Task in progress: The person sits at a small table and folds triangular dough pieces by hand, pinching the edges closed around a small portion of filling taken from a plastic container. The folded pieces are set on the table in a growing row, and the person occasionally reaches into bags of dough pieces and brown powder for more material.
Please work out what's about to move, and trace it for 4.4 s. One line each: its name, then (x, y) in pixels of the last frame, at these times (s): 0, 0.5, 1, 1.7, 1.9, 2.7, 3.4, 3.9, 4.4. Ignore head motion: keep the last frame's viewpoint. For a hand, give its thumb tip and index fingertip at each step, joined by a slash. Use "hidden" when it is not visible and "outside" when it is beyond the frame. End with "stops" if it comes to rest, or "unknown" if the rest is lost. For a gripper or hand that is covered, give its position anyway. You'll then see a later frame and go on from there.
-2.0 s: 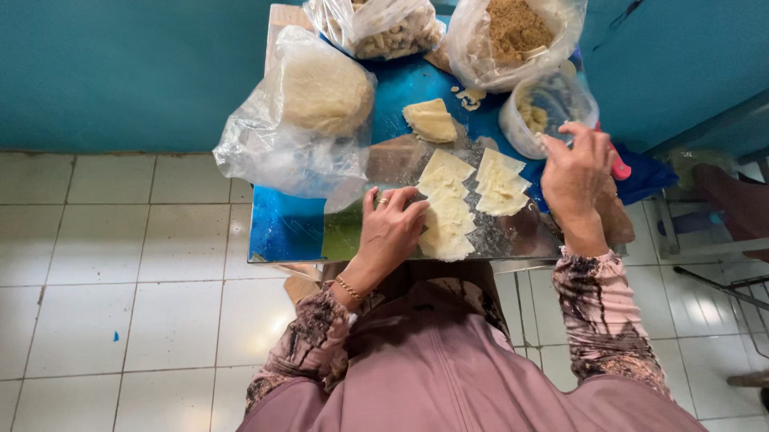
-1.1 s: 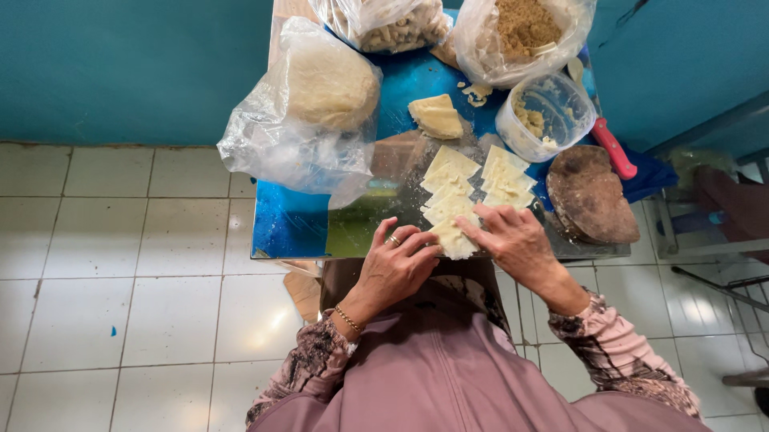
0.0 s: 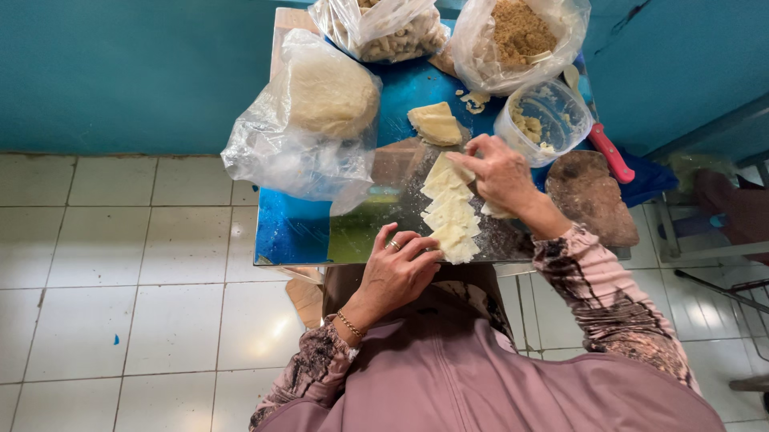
small white plastic spoon: (541, 58) (541, 58) (531, 62) (540, 45) (541, 46) (500, 164) (549, 36) (545, 51) (480, 243)
right hand: (464, 166)/(449, 155) (463, 176)/(446, 167) (536, 58)/(546, 56) (569, 41)/(564, 41) (570, 41)/(565, 41) (522, 166)/(516, 166) (579, 38)/(574, 39) (566, 57)/(560, 59) (504, 243)/(501, 239)

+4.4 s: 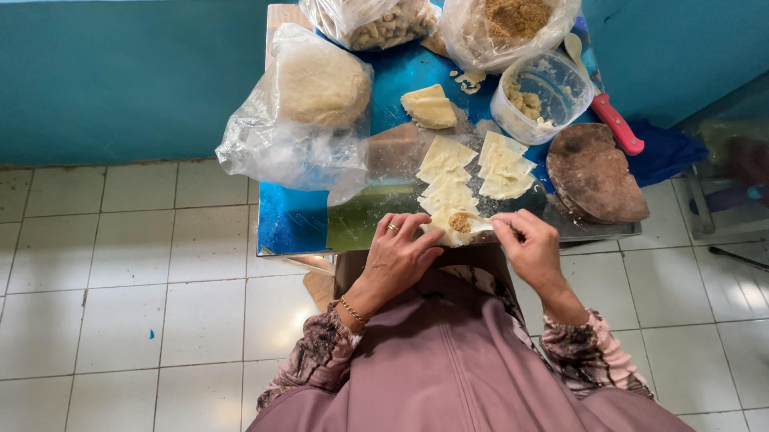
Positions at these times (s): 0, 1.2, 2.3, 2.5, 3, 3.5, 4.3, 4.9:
small white plastic spoon: (471, 223) (530, 101) (521, 19) stops
thin pale dough wrapper: (453, 234) (453, 234) (446, 233) (446, 233) (445, 232) (448, 228) (448, 222) (445, 216)
left hand: (436, 251)/(437, 235) (419, 238)/(416, 228) (422, 235)/(416, 230) (425, 232)/(420, 230) (436, 242)/(434, 232) (441, 234)/(439, 230) (441, 223)/(438, 221) (434, 219)/(434, 219)
right hand: (498, 222)/(495, 218) (556, 113)/(552, 116) (466, 245)/(476, 230) (469, 243)/(471, 233) (451, 247)/(455, 231) (452, 228)/(457, 224) (451, 221)/(456, 215) (448, 216)/(450, 213)

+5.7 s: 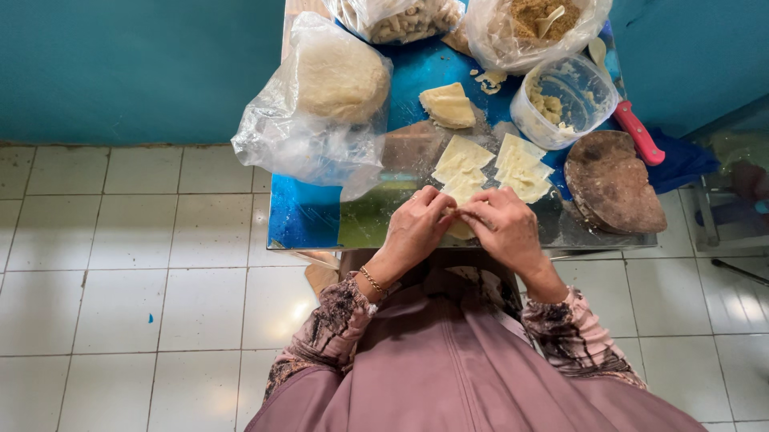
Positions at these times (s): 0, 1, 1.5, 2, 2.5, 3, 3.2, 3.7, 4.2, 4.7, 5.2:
small white plastic spoon: (550, 20) (550, 20) (550, 20) (554, 16) (558, 12) (562, 8) (569, 8) (482, 213) (478, 219) (549, 78) (552, 18)
thin pale dough wrapper: (459, 211) (468, 191) (486, 165) hidden hidden hidden hidden hidden hidden hidden hidden
left hand: (453, 217)/(452, 206) (440, 240)/(450, 232) (440, 239)/(448, 230) (442, 233)/(446, 225) (445, 231)/(446, 222) (445, 223)/(446, 218) (444, 227)/(447, 219) (444, 235)/(455, 214) (457, 242)/(474, 219) (439, 226)/(438, 213) (438, 221)/(434, 216)
right hand: (464, 215)/(463, 208) (461, 197)/(464, 187) (472, 164)/(468, 156) outside (558, 33)/(567, 27) (601, 9)/(591, 19) (601, 15)/(595, 14) (505, 205)/(506, 201) (502, 216)/(503, 212) (583, 85)/(578, 86) (531, 75)/(540, 67)

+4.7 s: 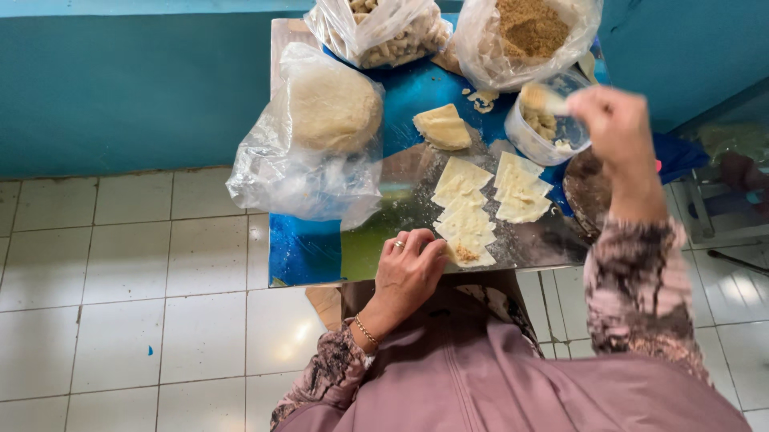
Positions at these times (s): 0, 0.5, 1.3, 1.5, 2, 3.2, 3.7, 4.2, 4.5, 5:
small white plastic spoon: (544, 101) (541, 37) stops
thin pale dough wrapper: (469, 252) (469, 252) (468, 253) (468, 257) (464, 252) (462, 248) (464, 246) (465, 237) (462, 233) (466, 224)
left hand: (445, 258)/(443, 246) (444, 252)/(439, 248) (463, 260)/(455, 249) (464, 263)/(462, 257) (455, 260)/(463, 255) (461, 259)/(458, 257) (463, 262)/(461, 257) (462, 250)/(460, 245) (454, 244)/(453, 232) (455, 248)/(447, 235)
right hand: (579, 106)/(574, 107) (528, 102)/(537, 93) (488, 265)/(491, 257) (488, 263)/(486, 254) (476, 270)/(474, 253) (469, 255)/(473, 250) (469, 251)/(472, 246) (471, 244)/(470, 239) (473, 246)/(474, 237) (470, 228)/(473, 220)

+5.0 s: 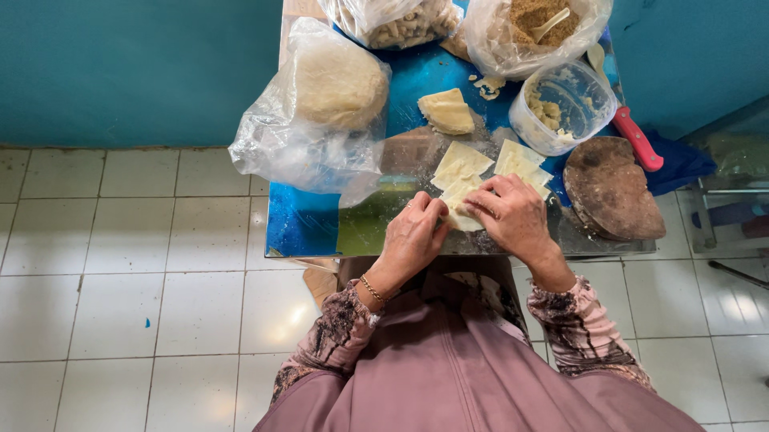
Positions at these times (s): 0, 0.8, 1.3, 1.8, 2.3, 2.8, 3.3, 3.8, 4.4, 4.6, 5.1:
small white plastic spoon: (550, 24) (550, 24) (550, 24) (550, 24) (551, 26) (552, 28) (564, 19) (499, 168) (477, 218) (481, 209) (567, 23)
thin pale dough wrapper: (463, 208) (467, 198) (464, 202) (483, 172) hidden hidden hidden hidden hidden hidden hidden
left hand: (449, 227)/(442, 213) (428, 218)/(420, 216) (429, 225)/(423, 222) (429, 224)/(423, 222) (432, 224)/(425, 222) (439, 225)/(430, 223) (443, 230)/(434, 229) (438, 226)/(437, 218) (460, 242)/(472, 216) (459, 240)/(468, 217) (437, 218)/(430, 212)
right hand: (465, 207)/(469, 199) (459, 208)/(466, 198) (458, 216)/(459, 203) (484, 176)/(480, 171) unknown

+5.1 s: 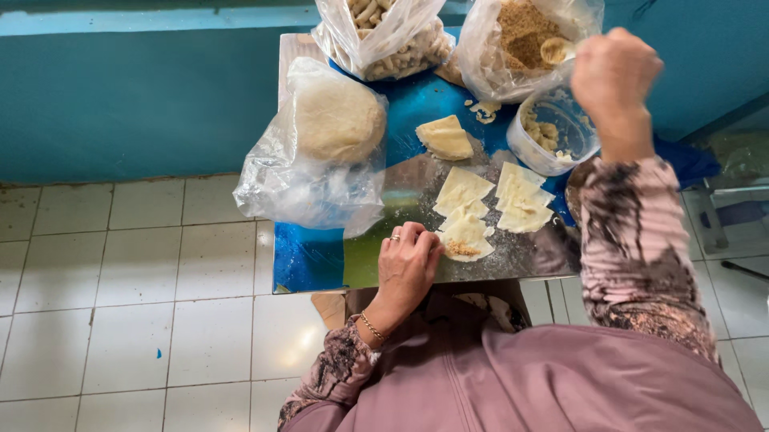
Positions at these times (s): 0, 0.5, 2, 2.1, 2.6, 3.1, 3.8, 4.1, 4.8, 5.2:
left hand: (441, 249)/(434, 244) (444, 251)/(436, 243) (462, 262)/(463, 251) (457, 262)/(461, 254) (457, 254)/(460, 252) (460, 253)/(457, 238) (461, 250)/(460, 249) (466, 231)/(456, 221) (462, 262)/(466, 256) (461, 259)/(462, 258)
right hand: (583, 57)/(585, 60) (486, 252)/(497, 244) (478, 265)/(475, 247) (477, 265)/(474, 248) (471, 254)/(476, 251) (467, 262)/(469, 253) (469, 256)/(474, 250) (471, 256)/(473, 251) (474, 259)/(475, 254) (474, 260)/(478, 255)

